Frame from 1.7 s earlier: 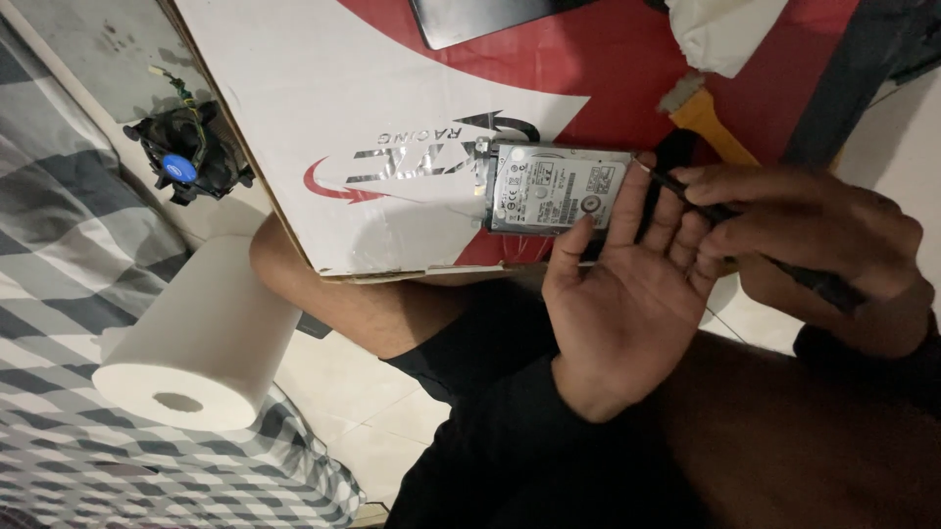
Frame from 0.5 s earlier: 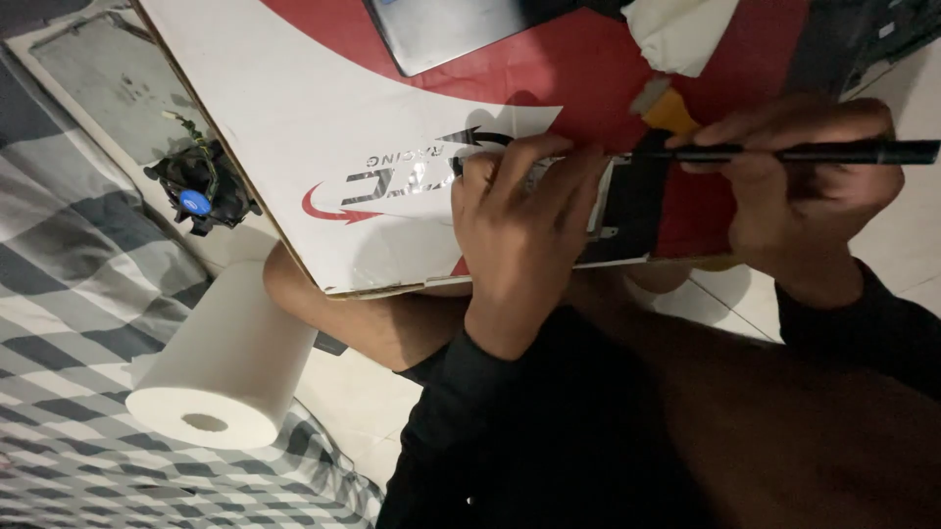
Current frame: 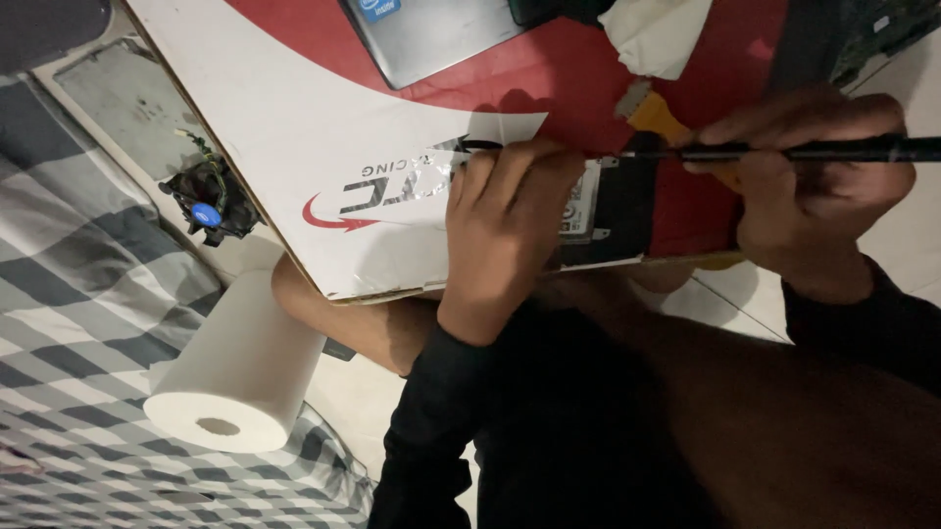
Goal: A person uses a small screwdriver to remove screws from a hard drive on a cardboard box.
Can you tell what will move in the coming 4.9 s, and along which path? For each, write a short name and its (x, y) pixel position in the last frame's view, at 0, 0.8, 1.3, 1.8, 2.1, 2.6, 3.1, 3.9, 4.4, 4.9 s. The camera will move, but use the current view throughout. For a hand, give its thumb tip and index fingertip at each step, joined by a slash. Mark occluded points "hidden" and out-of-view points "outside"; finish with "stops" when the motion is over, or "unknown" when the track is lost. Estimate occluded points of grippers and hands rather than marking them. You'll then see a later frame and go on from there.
black precision screwdriver: (779, 151) (720, 173) (727, 168) (725, 172) (724, 176) (743, 178) (745, 219) (695, 439) outside outside
left hand: (557, 163)/(579, 161) (563, 176)/(569, 163) (563, 174)/(571, 166) (565, 175)/(564, 162) (562, 175)/(570, 170) (568, 168)/(566, 167) (544, 219)/(542, 217) (528, 324)/(524, 325) (544, 424)/(550, 418) (557, 436)/(560, 430)
right hand: (736, 142)/(775, 130) (671, 161)/(696, 160) (670, 163)/(697, 156) (669, 166)/(698, 157) (661, 168)/(691, 164) (684, 172)/(714, 166) (825, 228)/(711, 216) (650, 433)/(668, 439) outside outside

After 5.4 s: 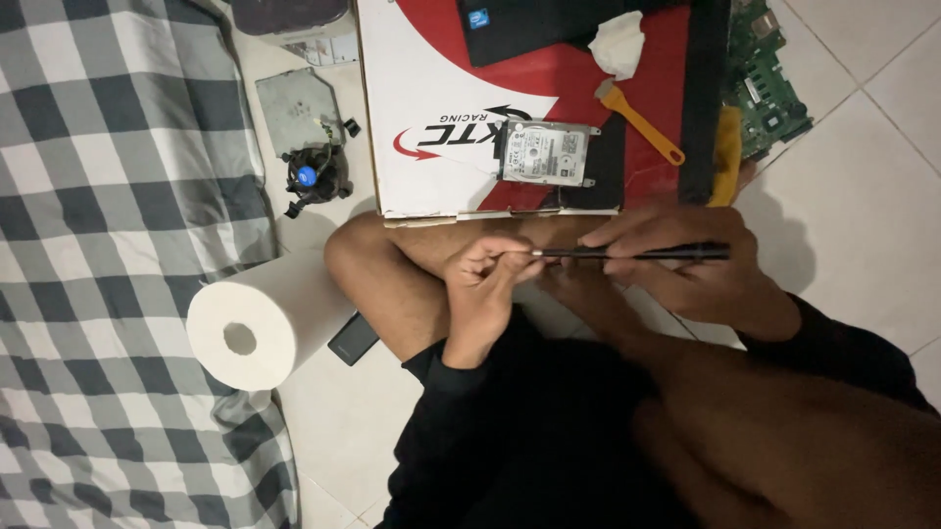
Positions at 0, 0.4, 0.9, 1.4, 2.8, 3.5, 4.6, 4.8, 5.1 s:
black precision screwdriver: (632, 253) (587, 209) hidden hidden hidden hidden (625, 136) stops
left hand: (523, 249)/(527, 252) (515, 227)/(516, 226) (553, 179)/(552, 180) (564, 181)/(535, 168) (564, 218)/(544, 206) (540, 195)/(524, 184) (556, 144)/(556, 129) (549, 141)/(553, 133) (545, 136)/(546, 132)
right hand: (601, 274)/(607, 252) (597, 225)/(594, 201) (632, 225)/(568, 194) (635, 220)/(581, 198) (626, 235)/(569, 221) (609, 224)/(561, 220) (629, 137)/(594, 137) stops

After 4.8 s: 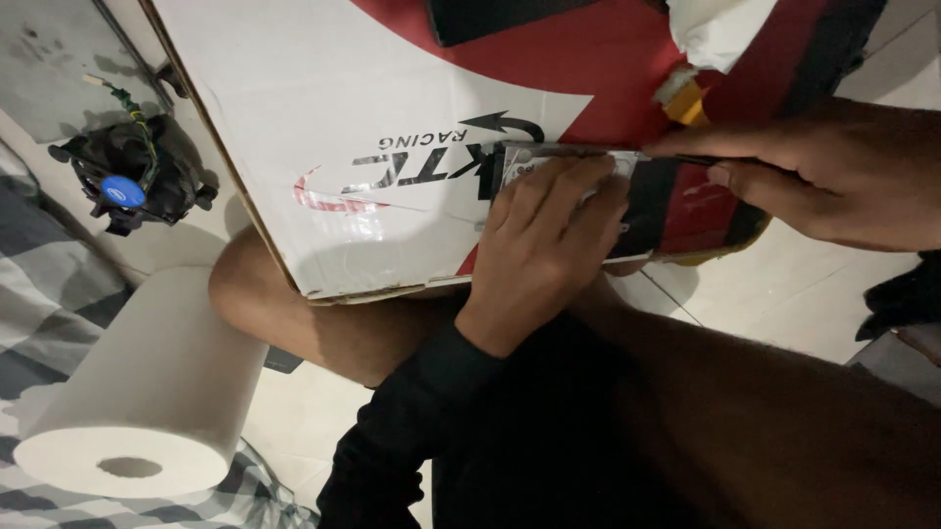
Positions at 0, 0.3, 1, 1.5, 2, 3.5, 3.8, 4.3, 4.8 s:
black precision screwdriver: (706, 160) (707, 162) (710, 167) hidden hidden hidden hidden (678, 216) (724, 232)
left hand: (612, 196)/(621, 185) (609, 193)/(612, 187) (602, 197)/(607, 189) (600, 195)/(607, 192) (604, 196)/(610, 191) (600, 196)/(609, 190) (601, 194)/(613, 187) (613, 209)/(615, 196) (605, 212)/(620, 208)
right hand: (728, 169)/(653, 137) (723, 174)/(655, 143) (715, 173)/(652, 146) (716, 190)/(649, 142) (701, 207)/(638, 140) (701, 184)/(644, 153) (697, 186)/(643, 158) (697, 222)/(626, 198) (688, 234)/(655, 209)

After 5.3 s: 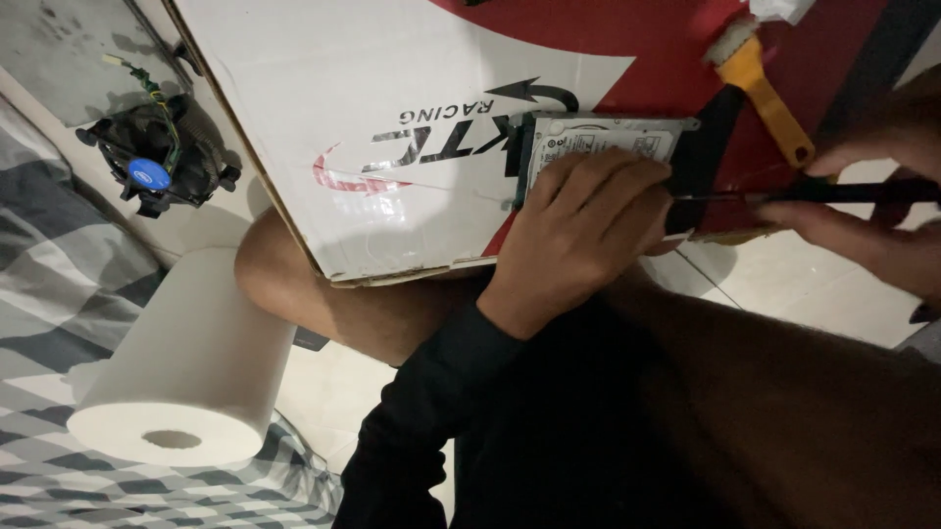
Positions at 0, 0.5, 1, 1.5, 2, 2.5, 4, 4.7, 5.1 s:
black precision screwdriver: (823, 193) (769, 267) (818, 219) (816, 221) (825, 224) (835, 202) (848, 186) (801, 171) (810, 171)
silver laptop hard drive: (598, 162) (598, 164) (596, 163) (595, 164) (602, 158) (644, 167) (718, 169) (699, 159) (678, 165)
left hand: (662, 196)/(661, 198) (662, 198)/(659, 198) (669, 192)/(658, 197) (667, 196)/(659, 197) (676, 179)/(669, 173) (696, 156)/(699, 158) (778, 141)/(786, 140) (745, 115)/(734, 131) (733, 140)/(705, 145)
right hand: (773, 213)/(807, 175) (727, 279)/(724, 218) (786, 225)/(756, 191) (786, 237)/(770, 202) (735, 243)/(738, 200) (813, 227)/(793, 191) (794, 213)/(801, 143) (812, 185)/(787, 123) (841, 175)/(800, 167)

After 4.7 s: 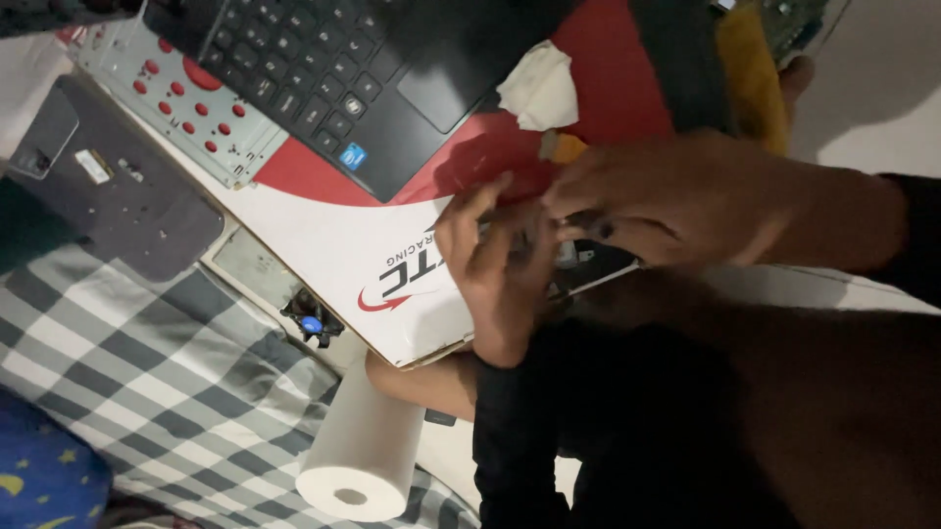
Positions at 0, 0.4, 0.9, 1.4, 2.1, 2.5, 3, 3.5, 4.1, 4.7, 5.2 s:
black precision screwdriver: (585, 223) (571, 228) (571, 237) (576, 233) (568, 237) (601, 197) (613, 224) (663, 167) (678, 179) stops
left hand: (537, 202)/(533, 215) (559, 211)/(543, 221) (548, 209)/(545, 203) (548, 207)/(552, 203) (549, 211)/(548, 201) (541, 207)/(547, 207) (541, 208)/(545, 204) (542, 211)/(541, 212) (541, 222)/(555, 209) stops
right hand: (601, 228)/(554, 201) (594, 222)/(566, 226) (586, 227)/(559, 246) (603, 230)/(565, 231) (591, 230)/(553, 227) (623, 192)/(568, 201) (620, 230)/(576, 221) (683, 176)/(640, 168) (646, 187)/(678, 169) (641, 191)/(665, 171) (636, 190)/(660, 178)

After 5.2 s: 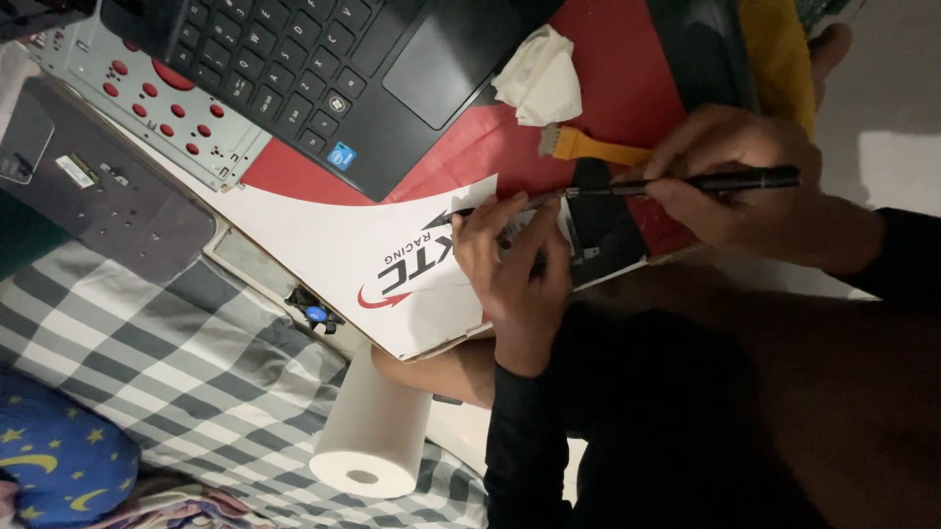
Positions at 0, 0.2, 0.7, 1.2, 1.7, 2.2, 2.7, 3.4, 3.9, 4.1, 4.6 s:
black precision screwdriver: (687, 184) (686, 185) (677, 174) (695, 158) (691, 161) (687, 167) (680, 170) (748, 217) (758, 220) (763, 219) (752, 224)
left hand: (543, 219)/(556, 208) (548, 216)/(556, 209) (549, 209)/(553, 209) (560, 208)/(554, 207) (561, 206)/(556, 203) (560, 205)/(556, 203) (556, 204)/(558, 203) (550, 253)/(558, 262) (559, 255)/(566, 263) stops
right hand: (645, 191)/(671, 178) (643, 193)/(665, 195) (627, 202)/(646, 177) (649, 165)/(679, 148) (646, 172)/(674, 152) (644, 183)/(667, 159) (640, 185)/(661, 166) (710, 256)/(699, 219) (735, 241)/(703, 224) (713, 256)/(703, 223) (686, 266)/(685, 232)

